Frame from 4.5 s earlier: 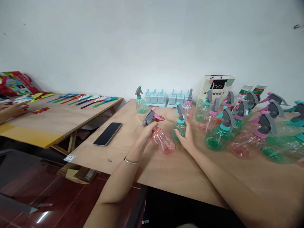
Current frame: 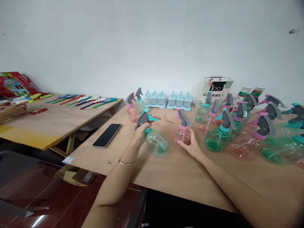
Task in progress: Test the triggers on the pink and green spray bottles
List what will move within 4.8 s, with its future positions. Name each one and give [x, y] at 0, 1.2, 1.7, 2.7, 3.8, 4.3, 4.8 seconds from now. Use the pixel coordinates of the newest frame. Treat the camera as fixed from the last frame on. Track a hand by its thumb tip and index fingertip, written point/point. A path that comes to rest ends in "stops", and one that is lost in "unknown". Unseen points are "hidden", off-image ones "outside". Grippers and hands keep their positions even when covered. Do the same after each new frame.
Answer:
green spray bottle with teal collar: [155, 137] hidden [125, 120] stops
pink spray bottle: [183, 132] [182, 133] [182, 133] [166, 137] [163, 136] stops
green spray bottle with teal collar: [219, 135] [219, 135] [219, 135] [219, 135] [186, 134] stops
right hand: [178, 141]/[185, 127] [176, 142]/[184, 128] [176, 143]/[183, 128] [223, 129]/[235, 122] [181, 134]/[187, 126] stops

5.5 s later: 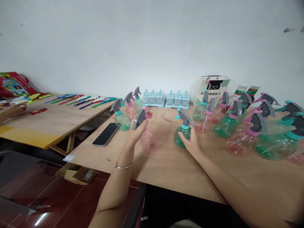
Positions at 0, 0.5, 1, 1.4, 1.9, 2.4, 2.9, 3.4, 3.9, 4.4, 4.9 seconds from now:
pink spray bottle: [146, 133] [128, 131] [112, 130] stops
green spray bottle with teal collar: [183, 132] [182, 132] [182, 132] [179, 133] [171, 135] [162, 139] [158, 137] [161, 138] [160, 135] [158, 134] [155, 130]
pink spray bottle: [206, 118] [206, 118] [206, 118] [206, 118] [206, 118] [204, 118] [185, 125] [184, 127] stops
right hand: [179, 132]/[184, 125] [177, 134]/[185, 125] [178, 134]/[185, 125] [175, 137]/[181, 127] [184, 132]/[191, 120] [195, 122]/[210, 116] [178, 134]/[189, 122] stops

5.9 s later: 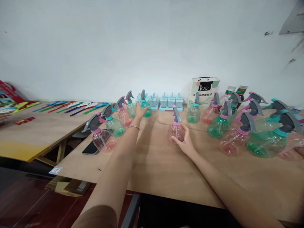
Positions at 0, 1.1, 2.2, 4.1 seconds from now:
pink spray bottle: [176, 130] [155, 137] [151, 142] [137, 115]
green spray bottle with teal collar: [194, 111] [193, 110] [181, 128] [180, 129]
left hand: [149, 106]/[143, 102] [160, 125]/[160, 118] [152, 119]/[154, 123] [148, 119]/[132, 113]
right hand: [172, 137]/[180, 125] [187, 110]/[202, 107] [178, 132]/[186, 122] [176, 134]/[184, 123]

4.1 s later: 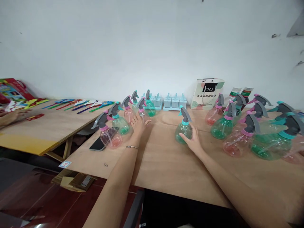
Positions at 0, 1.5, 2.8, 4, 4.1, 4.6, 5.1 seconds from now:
green spray bottle with teal collar: [184, 129] [165, 139] hidden [146, 130] [140, 129] [135, 123] [137, 121]
pink spray bottle: [239, 139] [239, 139] [190, 137] stops
left hand: [152, 119]/[137, 112] [168, 125]/[167, 117] unknown
right hand: [180, 133]/[187, 123] [255, 116]/[281, 111] [189, 129]/[186, 131] [189, 131]/[187, 132] stops

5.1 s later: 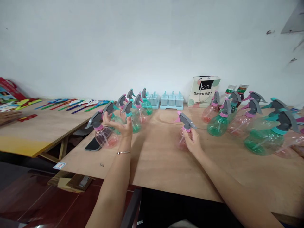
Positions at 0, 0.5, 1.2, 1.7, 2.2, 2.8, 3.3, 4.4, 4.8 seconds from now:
pink spray bottle: [185, 134] [164, 136] [157, 135] [156, 137] [156, 139] [156, 141] [144, 136] [123, 132] [123, 132]
green spray bottle with pink collar: [219, 122] [219, 122] [193, 126] [178, 133] [178, 132] [179, 132] [179, 132] [179, 132] [170, 139]
left hand: [131, 114]/[107, 109] [176, 127]/[164, 109] [160, 121]/[160, 118] unknown
right hand: [183, 131]/[183, 131] [168, 147]/[165, 132] [188, 130]/[196, 118] [175, 140]/[179, 125] [175, 140]/[180, 125] [176, 139]/[181, 125] [176, 139]/[181, 125] [175, 139]/[181, 125] [179, 140]/[177, 127]

